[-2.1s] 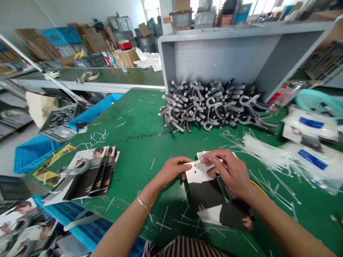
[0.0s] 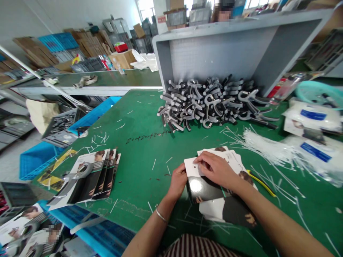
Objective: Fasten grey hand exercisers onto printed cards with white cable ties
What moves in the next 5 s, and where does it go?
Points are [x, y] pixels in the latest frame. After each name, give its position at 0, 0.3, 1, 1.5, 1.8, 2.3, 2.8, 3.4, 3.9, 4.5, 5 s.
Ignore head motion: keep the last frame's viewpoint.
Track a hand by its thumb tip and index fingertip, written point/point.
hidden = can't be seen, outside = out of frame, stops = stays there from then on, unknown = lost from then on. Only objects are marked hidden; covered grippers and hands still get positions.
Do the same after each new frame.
printed backing card: [203, 180] [204, 180] [214, 180] [226, 189] stops
grey hand exerciser: hidden [215, 100] [218, 102] [221, 102] [226, 122] [218, 163] [230, 176] stops
white cable tie: [197, 164] [203, 174] [221, 200] [233, 204] stops
left hand: [196, 169]/[195, 163] [187, 161]/[187, 158] [202, 193]/[196, 178] [186, 181]/[185, 169] [188, 167]/[186, 147] [201, 166]/[204, 158] [215, 173]/[216, 168] [220, 160]/[219, 154] [225, 171]/[228, 172] stops
right hand: [201, 165]/[196, 164] [196, 164]/[197, 167] [217, 110]/[219, 107] [218, 108]/[221, 106] [223, 134]/[215, 140] [239, 168]/[229, 172] [251, 188]/[245, 179] [226, 182]/[225, 182] [225, 180]/[224, 181] [229, 177]/[228, 181] [225, 179]/[225, 185]

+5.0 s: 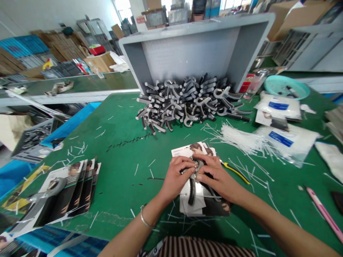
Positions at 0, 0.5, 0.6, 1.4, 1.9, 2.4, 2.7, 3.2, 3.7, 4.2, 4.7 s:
printed backing card: [200, 185] [200, 185] [200, 185] [200, 185] [196, 176] [195, 182] stops
white cable tie: [206, 197] [206, 197] [206, 197] [206, 197] hidden hidden hidden [187, 193] [190, 194] stops
left hand: [196, 168]/[200, 167] [195, 169]/[199, 169] [195, 168]/[199, 168] [195, 171]/[199, 170] [207, 192]/[206, 195] [188, 204]/[186, 198] [182, 202]/[182, 195] [184, 196]/[187, 194] [177, 193]/[183, 191] [187, 197]/[188, 194] [187, 196]/[187, 197]
right hand: [197, 176]/[199, 181] [196, 176]/[199, 180] [196, 176]/[199, 181] [197, 172]/[198, 176] [198, 167]/[193, 155] [200, 208]/[201, 205] [198, 208]/[197, 209] [194, 195]/[192, 194] [198, 197]/[199, 199] [197, 199]/[199, 201] [194, 198]/[195, 200]

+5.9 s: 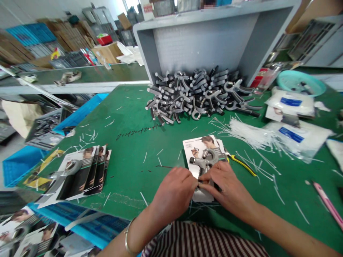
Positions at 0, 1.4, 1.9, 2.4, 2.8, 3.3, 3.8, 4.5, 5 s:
printed backing card: [204, 168] [198, 166] [194, 165] [184, 160] [195, 158] [205, 151] [193, 156] [186, 143] [104, 149]
grey hand exerciser: [206, 163] [198, 165] [194, 163] [186, 159] [198, 159] [208, 157] [196, 156] [183, 142] [107, 147]
yellow-handled cutters: [238, 163] [233, 159] [239, 161] [256, 153] [229, 187] [238, 174] [216, 173] [192, 182] [221, 170]
white cable tie: [198, 183] hidden hidden [185, 188] [191, 188] [196, 183] [191, 178] hidden hidden
left hand: [195, 184]/[196, 188] [191, 168]/[184, 158] [187, 168]/[180, 160] [180, 164]/[175, 153] [190, 164]/[186, 148] [197, 165]/[194, 145] [188, 157]/[185, 149] [178, 153]/[174, 144] [101, 155]/[96, 146]
right hand: [201, 184]/[201, 183] [234, 166]/[233, 154] [235, 163]/[234, 150] [259, 155]/[251, 154] [233, 199]/[219, 194] [228, 185]/[225, 187] [214, 184]/[218, 184] [196, 186]/[189, 203] unknown

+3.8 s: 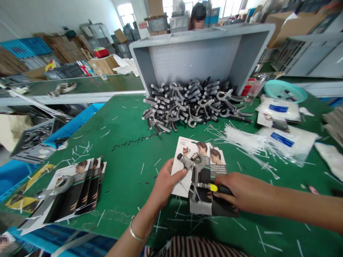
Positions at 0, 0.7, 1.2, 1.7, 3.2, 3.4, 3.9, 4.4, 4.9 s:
printed backing card: [192, 168] [185, 155] [110, 162] [40, 201] [50, 196] stops
grey hand exerciser: [195, 167] [183, 153] [114, 160] [43, 192] [47, 191] stops
yellow-handled cutters: [215, 188] [195, 199] [222, 182] [236, 173] [238, 176] stops
printed backing card: [216, 178] [216, 178] [216, 178] [216, 178] [193, 173] [192, 173] [186, 170] [182, 171] [192, 173]
white cable tie: hidden hidden hidden hidden [243, 147] [244, 143] [188, 176] [187, 180] [212, 154]
left hand: [187, 168]/[183, 159] [177, 164]/[172, 155] [97, 172]/[92, 161] [67, 179]/[63, 171] [186, 175]/[183, 167] [187, 175]/[184, 167] [180, 172]/[186, 164] [179, 167]/[183, 167] [181, 177]/[179, 169]
right hand: [214, 196]/[218, 195] [196, 199]/[190, 218] unknown

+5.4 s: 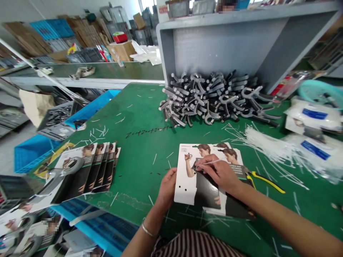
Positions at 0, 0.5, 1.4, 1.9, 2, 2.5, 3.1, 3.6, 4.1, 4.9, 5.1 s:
printed backing card: [198, 176] [199, 177] [204, 179] [204, 177] [203, 177] [207, 176] [214, 170] [219, 165] [219, 165] [218, 169] [212, 185]
white cable tie: [210, 163] [206, 165] [208, 170] [204, 174] [206, 174] [214, 173] [222, 170] hidden hidden hidden hidden
white cable tie: hidden hidden hidden hidden hidden [266, 159] [255, 155] [223, 168] [211, 170] [218, 166] [228, 153]
left hand: [182, 171]/[183, 170] [192, 166]/[194, 165] [200, 179]/[201, 182] unknown
right hand: [202, 164]/[200, 168] [201, 170]/[199, 170] [212, 170]/[207, 170] [207, 178]/[203, 177] [207, 175]/[204, 176] [260, 164]/[262, 164] [261, 157]/[255, 160] [233, 171]/[231, 172] [217, 165]/[213, 163] [220, 165]/[218, 169] [223, 156]/[220, 157]

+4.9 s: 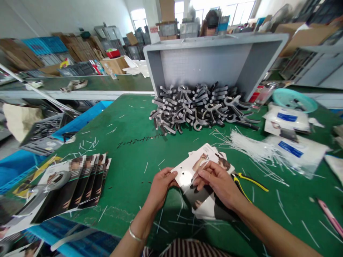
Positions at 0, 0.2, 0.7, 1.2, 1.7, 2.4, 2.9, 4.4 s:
printed backing card: [201, 172] [196, 188] [193, 188] [193, 189] [196, 192] [196, 191] [196, 190] [208, 179]
white cable tie: [200, 169] [209, 157] [201, 163] [196, 163] [189, 171] [197, 162] [197, 188] [210, 196]
left hand: [179, 172]/[179, 172] [181, 171]/[182, 172] [179, 170]/[181, 167] [185, 174]/[185, 171] [180, 196]/[185, 193] [183, 179]/[189, 174] [188, 178]/[187, 174] [170, 171]/[173, 172]
right hand: [201, 168]/[202, 172] [204, 160]/[203, 161] [201, 160]/[197, 163] [193, 166]/[193, 168] [190, 171]/[188, 173] [197, 161]/[196, 161] [197, 175]/[189, 173] [230, 121]/[227, 128]

